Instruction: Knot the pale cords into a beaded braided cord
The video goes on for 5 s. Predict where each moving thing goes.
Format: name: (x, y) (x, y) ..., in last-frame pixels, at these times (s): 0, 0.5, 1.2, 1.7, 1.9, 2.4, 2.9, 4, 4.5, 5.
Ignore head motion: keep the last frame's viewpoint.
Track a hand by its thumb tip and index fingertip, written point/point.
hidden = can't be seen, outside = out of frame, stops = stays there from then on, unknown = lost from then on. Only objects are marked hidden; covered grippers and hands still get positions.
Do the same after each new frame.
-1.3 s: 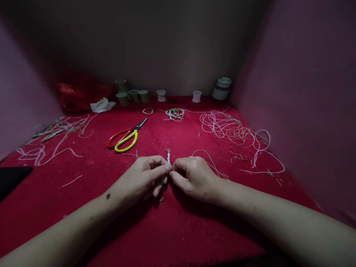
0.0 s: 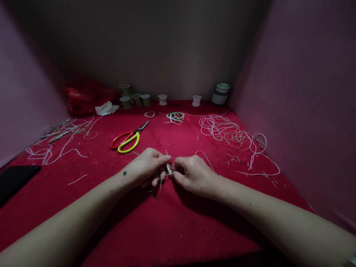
left hand: (173, 157)/(166, 175) (172, 185)/(162, 194) (165, 204)/(161, 219) (168, 244)/outside (161, 260)/outside outside (154, 212)/(152, 215) (174, 178)/(167, 193) (174, 183)/(166, 197) (174, 184)/(166, 197)
right hand: (176, 173)/(174, 175) (182, 178)/(179, 183) (184, 188)/(180, 185) (195, 192)/(195, 194) (204, 202)/(202, 203) (225, 262)/outside (186, 195)/(185, 191) (182, 190)/(180, 184) (190, 216)/(194, 229) (176, 177)/(180, 174)

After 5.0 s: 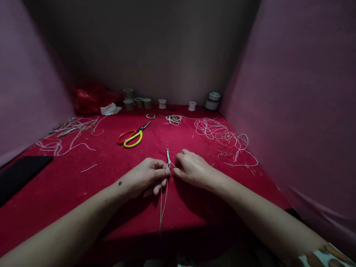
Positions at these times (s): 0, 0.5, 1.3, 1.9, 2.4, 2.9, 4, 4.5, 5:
left hand: (173, 171)/(166, 182) (173, 174)/(167, 182) (174, 165)/(167, 177) (172, 165)/(167, 172) (174, 163)/(171, 174) (173, 166)/(171, 172) (175, 163)/(170, 177) (172, 165)/(170, 176) (172, 165)/(170, 176)

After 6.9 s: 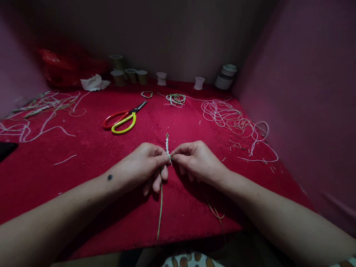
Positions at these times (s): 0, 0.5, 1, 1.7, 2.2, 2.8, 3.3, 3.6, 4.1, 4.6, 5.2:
left hand: (173, 157)/(169, 174) (175, 160)/(168, 175) (171, 163)/(166, 172) (172, 164)/(166, 171) (169, 163)/(163, 178) (167, 162)/(162, 174) (170, 161)/(163, 168) (171, 163)/(164, 171) (169, 162)/(165, 170) (172, 158)/(168, 174) (174, 162)/(169, 171)
right hand: (176, 158)/(168, 161) (176, 160)/(168, 163) (175, 161)/(169, 161) (175, 161)/(173, 165) (178, 162)/(177, 167) (178, 162)/(178, 163) (179, 164)/(178, 162) (179, 164)/(175, 162) (177, 165)/(178, 164) (174, 163)/(178, 168) (177, 173)/(176, 183)

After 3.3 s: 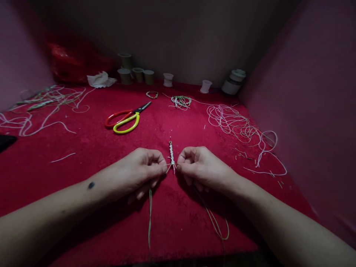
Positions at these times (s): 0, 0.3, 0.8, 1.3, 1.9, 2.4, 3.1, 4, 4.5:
left hand: (171, 167)/(164, 174) (172, 170)/(165, 178) (171, 168)/(165, 177) (174, 164)/(169, 182) (176, 168)/(170, 179) (178, 168)/(168, 180) (176, 172)/(171, 173) (168, 173)/(167, 178) (168, 170)/(161, 181)
right hand: (181, 171)/(180, 169) (181, 172)/(177, 169) (179, 173)/(180, 172) (176, 170)/(179, 175) (178, 181)/(177, 193) (176, 185)/(170, 197) (223, 175)/(227, 190) (168, 169)/(183, 170) (167, 168)/(182, 169)

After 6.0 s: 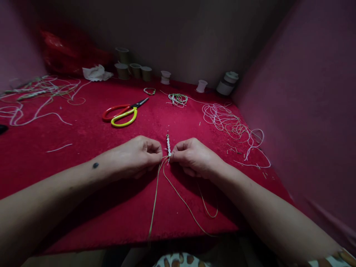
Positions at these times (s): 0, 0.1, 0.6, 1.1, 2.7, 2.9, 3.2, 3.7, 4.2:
left hand: (167, 162)/(159, 163) (168, 160)/(161, 162) (171, 164)/(168, 170) (166, 158)/(163, 165) unknown

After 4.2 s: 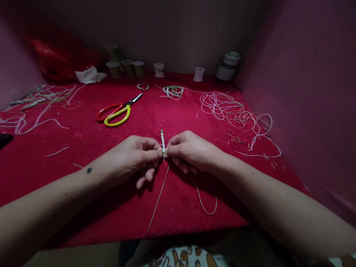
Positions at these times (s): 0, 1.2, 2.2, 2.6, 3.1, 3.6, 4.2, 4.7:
right hand: (164, 154)/(172, 158) (159, 217)/(160, 230) (192, 157)/(193, 152) (178, 166)/(179, 167) (172, 171)/(172, 172) (162, 173)/(159, 173) (222, 156)/(228, 158) (168, 157)/(166, 160)

